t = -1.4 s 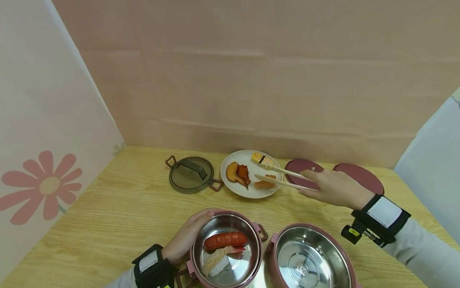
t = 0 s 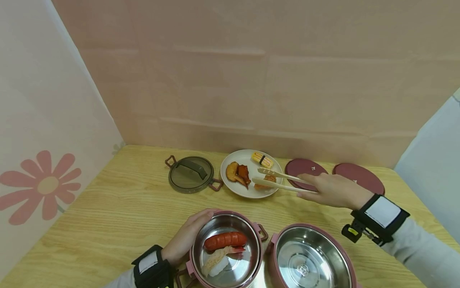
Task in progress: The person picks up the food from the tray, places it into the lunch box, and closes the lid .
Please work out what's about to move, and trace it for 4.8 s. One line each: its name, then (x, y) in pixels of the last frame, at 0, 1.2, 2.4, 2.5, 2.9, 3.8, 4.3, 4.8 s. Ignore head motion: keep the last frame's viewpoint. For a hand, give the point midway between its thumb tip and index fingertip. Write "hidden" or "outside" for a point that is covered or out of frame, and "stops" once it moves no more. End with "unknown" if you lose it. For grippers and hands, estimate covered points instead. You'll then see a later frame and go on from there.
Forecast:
right hand: (302, 189) (302, 188) (311, 191) (311, 192) (308, 192) (316, 191) (309, 192) (302, 193)

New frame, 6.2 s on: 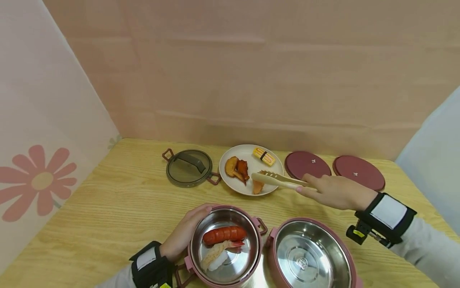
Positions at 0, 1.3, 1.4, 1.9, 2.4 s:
golden fried chicken piece: hidden (254, 178) (254, 176) (254, 174) (244, 177)

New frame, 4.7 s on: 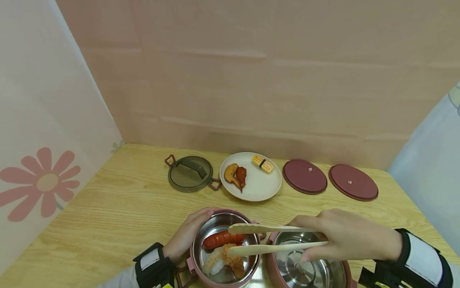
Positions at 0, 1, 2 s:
cream kitchen tongs: (282, 242) (281, 187) (272, 182)
small pink steel-lined bowl with loop handles: (225, 249) (223, 248) (198, 218)
left hand: (222, 213) (218, 213) (189, 190)
right hand: (299, 246) (296, 196) (289, 190)

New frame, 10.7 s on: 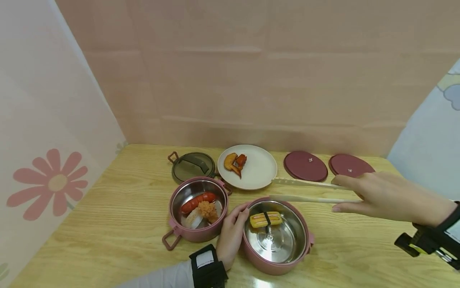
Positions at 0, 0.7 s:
cream kitchen tongs: (320, 194) (284, 159)
right hand: (339, 203) (302, 162)

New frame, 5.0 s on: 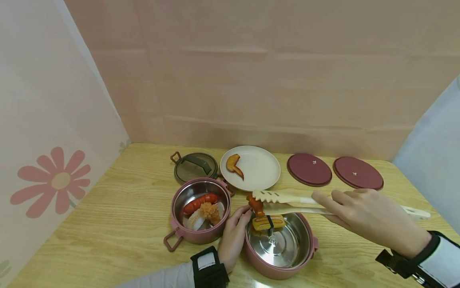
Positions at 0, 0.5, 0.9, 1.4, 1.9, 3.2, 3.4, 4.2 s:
cream kitchen tongs: (305, 204) (305, 209) (306, 215) (307, 225) (303, 232) (309, 216) (308, 211) (312, 199)
dark red-brown chicken wing: (256, 206) (256, 211) (259, 218) (259, 230) (256, 238) stops
right hand: (328, 207) (329, 212) (334, 220) (335, 224) (332, 228) (334, 219) (330, 214) (331, 201)

